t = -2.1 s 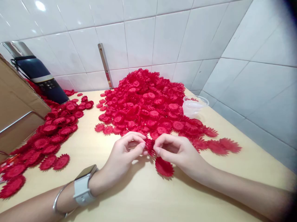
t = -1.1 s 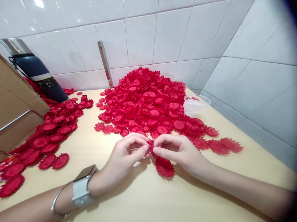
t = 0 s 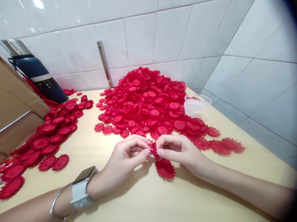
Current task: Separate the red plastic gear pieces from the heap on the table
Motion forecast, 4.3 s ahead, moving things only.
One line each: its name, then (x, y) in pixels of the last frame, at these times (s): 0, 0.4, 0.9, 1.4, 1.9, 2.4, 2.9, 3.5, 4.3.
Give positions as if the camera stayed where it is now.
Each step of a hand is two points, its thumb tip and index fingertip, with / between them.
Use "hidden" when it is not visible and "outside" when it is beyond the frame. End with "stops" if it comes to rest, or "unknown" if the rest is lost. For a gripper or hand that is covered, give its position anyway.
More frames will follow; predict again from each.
small stack of red gear pieces: (154, 149) (153, 149) (153, 149) (154, 149) (155, 149) (151, 148) (149, 140) (161, 135) (150, 146)
left hand: (151, 152)/(152, 154) (151, 152)/(152, 155) (150, 152)/(153, 156) (151, 154)/(154, 157) (151, 154)/(153, 157) (145, 146)/(148, 150) (139, 138)/(140, 140) (130, 132)/(130, 136) (147, 148)/(151, 151)
right hand: (155, 152)/(159, 156) (154, 153)/(160, 156) (154, 152)/(159, 155) (154, 153)/(160, 156) (155, 155)/(159, 156) (155, 154)/(160, 156) (160, 149)/(166, 152) (163, 141)/(168, 145) (153, 154)/(153, 159)

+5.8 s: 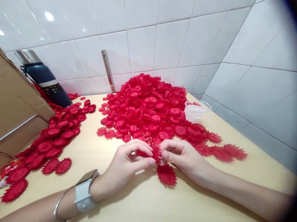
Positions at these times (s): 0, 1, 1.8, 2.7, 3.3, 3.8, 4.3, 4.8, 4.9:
small stack of red gear pieces: (155, 152) (154, 156) (155, 147) (156, 148) (155, 154) (156, 151) (150, 145) (141, 146) (140, 148)
red toothed gear piece: (167, 175) (167, 175) (167, 175) (167, 175) (167, 175) (167, 175) (167, 175) (167, 175) (162, 186)
left hand: (156, 162)/(154, 161) (154, 163)/(154, 168) (138, 149)/(138, 156) (145, 146)/(146, 151) (149, 153)/(152, 159) (151, 155)/(158, 164) (142, 145)/(147, 155) (134, 138)/(137, 142) (133, 137)/(137, 142)
right hand: (158, 154)/(161, 161) (156, 161)/(162, 167) (163, 147)/(169, 153) (165, 143)/(167, 148) (158, 164)/(157, 167) (158, 158)/(164, 167) (159, 139)/(162, 152) (147, 151)/(156, 159) (145, 155)/(146, 158)

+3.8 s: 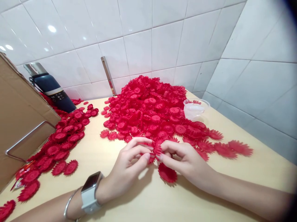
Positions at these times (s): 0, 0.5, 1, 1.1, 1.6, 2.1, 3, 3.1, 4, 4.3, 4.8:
small stack of red gear pieces: (156, 150) (150, 144) (142, 145) (140, 148) (144, 141) (143, 141) (140, 140) (139, 139) (140, 136) (141, 140) (142, 141)
red toothed gear piece: (168, 173) (168, 173) (168, 173) (164, 183) (172, 179) (164, 192) stops
left hand: (151, 154)/(158, 162) (142, 144)/(147, 154) (134, 139)/(138, 142) (134, 137)/(138, 142) (138, 142)/(145, 144) (140, 142)/(145, 143) (140, 141)/(139, 137) (141, 142)/(137, 138) (139, 141)/(137, 140) (140, 140)/(139, 140) (139, 139)/(143, 140)
right hand: (158, 156)/(164, 165) (157, 138)/(161, 151) (147, 150)/(156, 158) (145, 154)/(146, 157) (146, 139)/(147, 145) (145, 140)/(148, 147) (139, 149)/(140, 151) (140, 145)/(141, 147) (142, 141)/(142, 145) (140, 148)/(141, 151) (141, 142)/(148, 142)

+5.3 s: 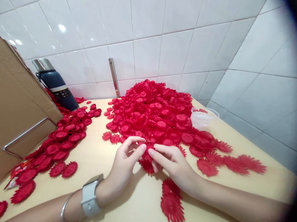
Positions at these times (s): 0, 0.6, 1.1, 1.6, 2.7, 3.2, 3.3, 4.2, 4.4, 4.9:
small stack of red gear pieces: (148, 152) (152, 148) (151, 148) (150, 149) (154, 152) (157, 152) (158, 153) (148, 146) stops
left hand: (146, 145)/(147, 143) (152, 153)/(154, 155) (151, 152)/(153, 160) (150, 150)/(152, 159) (146, 146)/(147, 155) (143, 146)/(144, 153) (143, 145)/(144, 153) (144, 146)/(145, 143) (146, 148)/(149, 151) (146, 148)/(149, 155)
right hand: (148, 150)/(158, 169) (150, 148)/(165, 163) (150, 152)/(160, 165) (153, 153)/(158, 167) (162, 153)/(171, 163) (164, 152)/(172, 167) (163, 152)/(174, 166) (152, 148)/(159, 159) (151, 149)/(158, 160) (152, 150)/(155, 165)

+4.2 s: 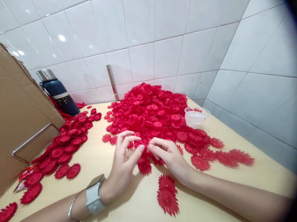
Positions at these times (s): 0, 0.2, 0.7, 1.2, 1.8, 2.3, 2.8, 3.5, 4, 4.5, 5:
left hand: (140, 145)/(142, 142) (142, 147)/(145, 150) (143, 147)/(146, 153) (144, 148)/(147, 157) (146, 151)/(148, 155) (147, 153)/(151, 157) (145, 150)/(148, 156) (145, 150)/(149, 155) (147, 152)/(148, 154) (146, 149)/(146, 149) (142, 146)/(139, 141)
right hand: (148, 147)/(154, 156) (147, 147)/(153, 157) (148, 148)/(151, 162) (147, 151)/(148, 163) (146, 151)/(152, 163) (151, 152)/(159, 162) (146, 148)/(149, 152) (147, 153)/(149, 151) (145, 149)/(147, 152) (146, 144)/(146, 154) (146, 145)/(146, 153)

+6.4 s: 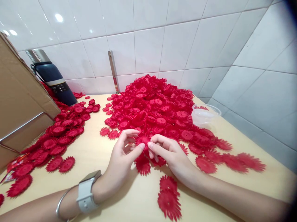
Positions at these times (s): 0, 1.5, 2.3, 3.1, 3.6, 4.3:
small stack of red gear pieces: (144, 142) (147, 142) (148, 146) (147, 147) (154, 149) (163, 149)
left hand: (144, 143)/(140, 136) (146, 144)/(147, 148) (146, 146)/(147, 151) (145, 146)/(146, 153) (134, 142)/(134, 146) (129, 138)/(128, 145)
right hand: (146, 143)/(152, 151) (147, 146)/(153, 158) (150, 148)/(157, 159) (147, 151)/(154, 158) (157, 152)/(161, 158) (164, 147)/(172, 158)

